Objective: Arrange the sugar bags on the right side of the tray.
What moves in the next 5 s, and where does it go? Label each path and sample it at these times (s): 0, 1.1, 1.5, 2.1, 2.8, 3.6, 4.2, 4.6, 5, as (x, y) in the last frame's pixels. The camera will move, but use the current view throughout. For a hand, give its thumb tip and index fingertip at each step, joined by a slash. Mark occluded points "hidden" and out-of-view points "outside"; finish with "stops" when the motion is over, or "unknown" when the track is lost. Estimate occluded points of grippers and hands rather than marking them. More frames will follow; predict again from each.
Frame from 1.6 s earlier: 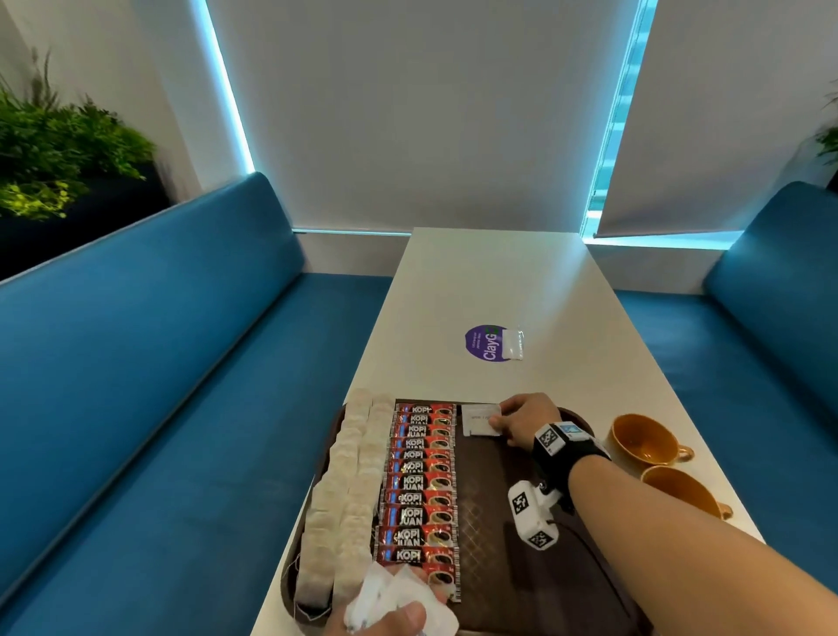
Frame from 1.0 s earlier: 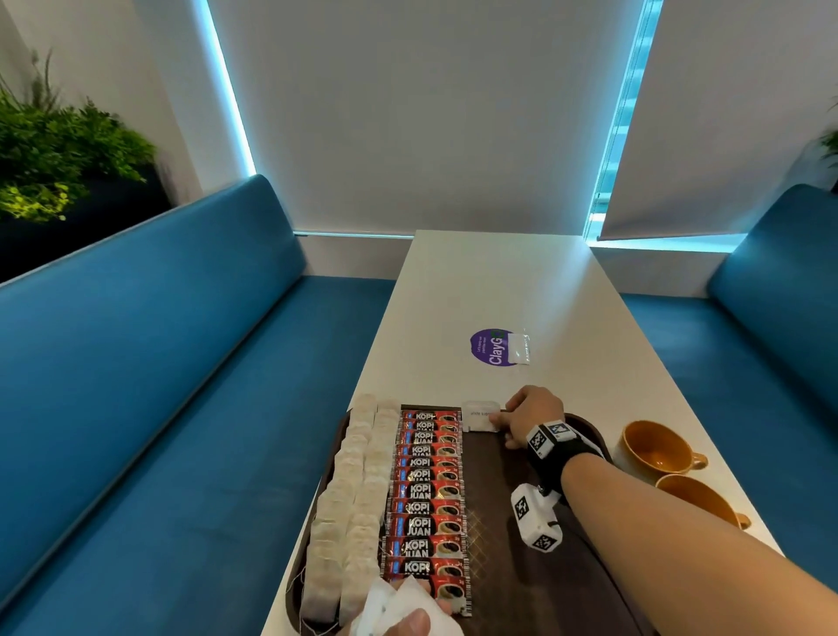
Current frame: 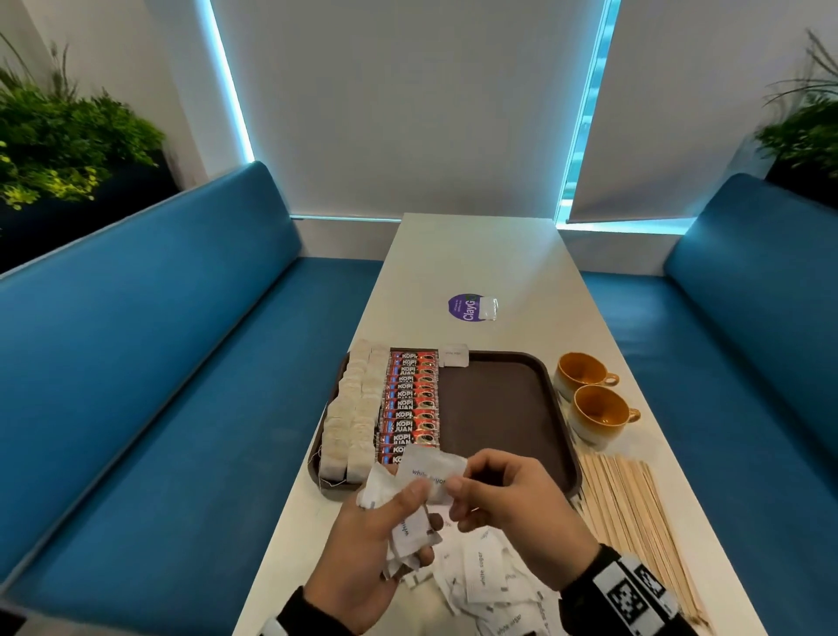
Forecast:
bunch of white sugar packets: (397, 514) (402, 510) (394, 505) hidden hidden hidden (391, 460) (394, 504) (393, 536)
white sugar packet: (431, 471) (451, 487) (454, 468) hidden hidden hidden (454, 360) stops
white sugar packet: hidden hidden hidden hidden hidden hidden (409, 448) (426, 481) (444, 531)
left hand: (425, 486)/(429, 477) (424, 476)/(426, 474) (407, 459)/(416, 474) unknown
right hand: (449, 485)/(455, 491) (461, 477)/(461, 477) (465, 451)/(467, 450) unknown

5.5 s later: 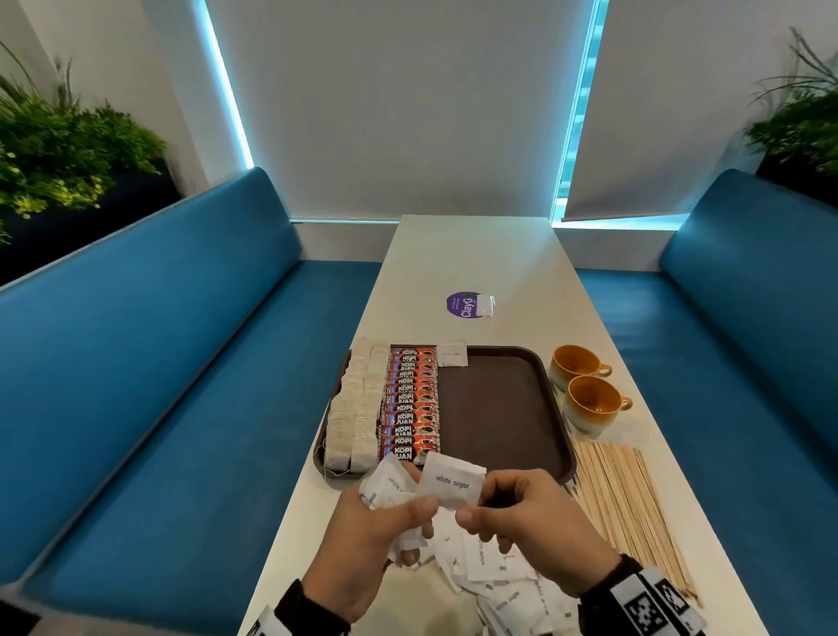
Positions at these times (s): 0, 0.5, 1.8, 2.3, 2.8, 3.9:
bunch of white sugar packets: (392, 498) (395, 488) hidden hidden (391, 470) (401, 537)
white sugar packet: (452, 481) (454, 476) hidden hidden (449, 359) (449, 359)
right hand: (454, 515)/(468, 517) (467, 479)/(468, 476) unknown

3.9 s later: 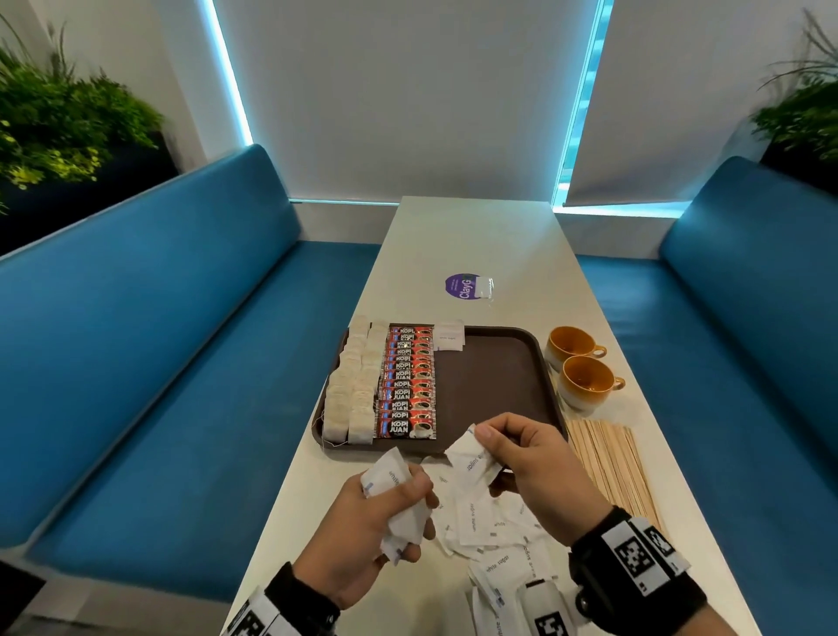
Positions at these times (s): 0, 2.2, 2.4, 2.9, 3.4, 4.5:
bunch of white sugar packets: (397, 498) hidden hidden hidden (383, 432) (404, 478)
white sugar packet: (473, 458) hidden hidden hidden (447, 343) (447, 343)
white sugar packet: hidden hidden hidden hidden (395, 415) (457, 461)

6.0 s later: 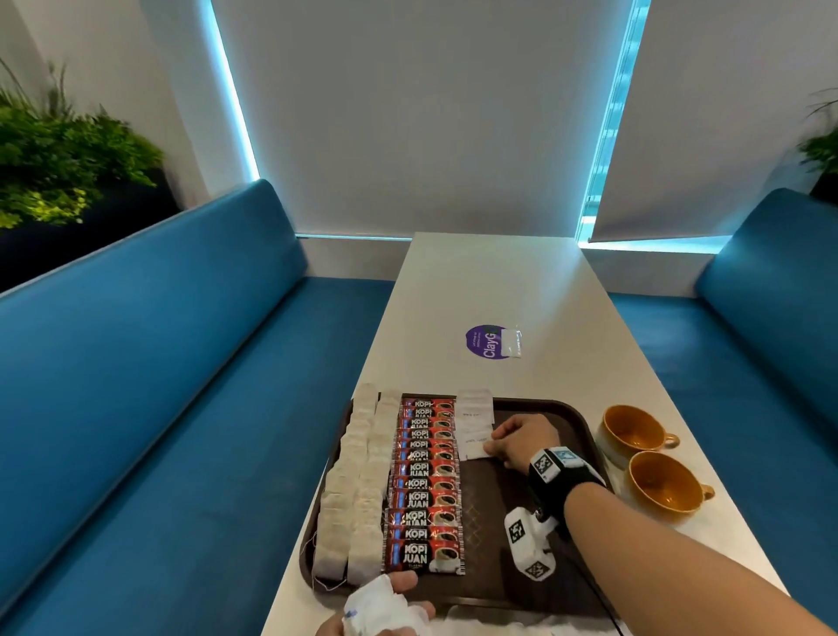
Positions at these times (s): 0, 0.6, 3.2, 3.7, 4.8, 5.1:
bunch of white sugar packets: hidden (381, 615) hidden hidden hidden (408, 622)
white sugar packet: hidden (402, 625) hidden hidden (477, 444) (477, 444)

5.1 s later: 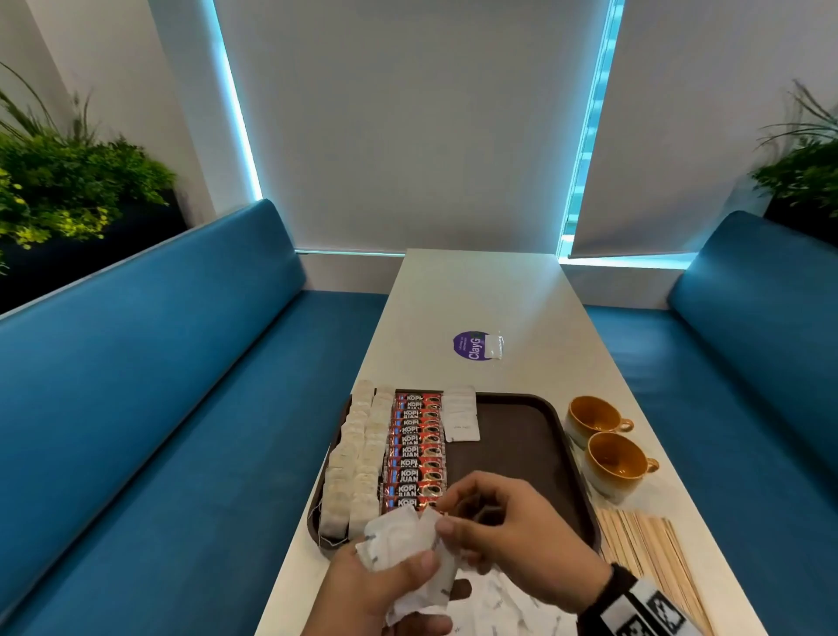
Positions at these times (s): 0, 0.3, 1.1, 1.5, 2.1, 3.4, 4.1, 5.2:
bunch of white sugar packets: (401, 551) (390, 572) (396, 590) (392, 572) hidden (403, 552) (390, 573) (403, 571)
white sugar packet: (429, 548) (447, 563) (459, 564) (453, 544) hidden (464, 438) stops
white sugar packet: hidden hidden hidden hidden hidden (421, 543) (464, 582) (463, 553)
left hand: (445, 578)/(429, 542) (433, 552)/(429, 541) (438, 573)/(435, 554) (413, 523)/(427, 537) unknown
right hand: (438, 525)/(441, 517) (468, 574)/(473, 576) (490, 587)/(478, 541) (475, 569)/(464, 540) unknown

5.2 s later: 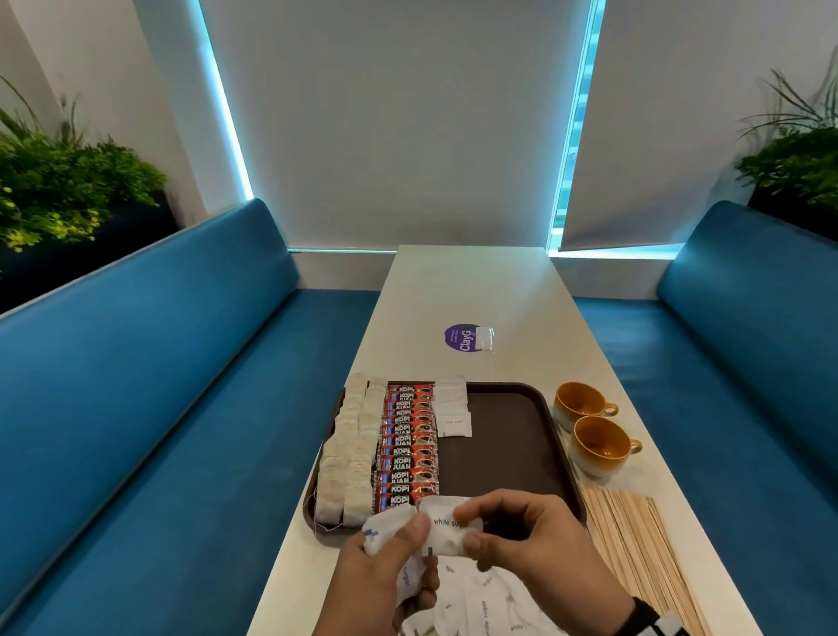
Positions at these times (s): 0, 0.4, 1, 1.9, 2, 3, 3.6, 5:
bunch of white sugar packets: (393, 544) (377, 549) (373, 531) (398, 542) (390, 539) (391, 545) (405, 554) (385, 534)
white sugar packet: (449, 526) (463, 450) (452, 430) stops
white sugar packet: hidden hidden hidden (412, 525) (407, 525) (454, 577) (468, 570) (452, 533)
left hand: (430, 519)/(430, 529) (404, 539)/(413, 555) (413, 551)/(411, 548) (389, 560)/(367, 546) (418, 550)/(417, 518) (444, 566)/(430, 538) (458, 558)/(447, 545) (444, 570)/(418, 512)
right hand: (463, 552)/(456, 531) (473, 466)/(470, 446) (462, 438)/(464, 426) (436, 467)/(438, 461) (430, 504)/(434, 491) (465, 599)/(476, 544) (480, 584)/(486, 575) (479, 551)/(492, 513)

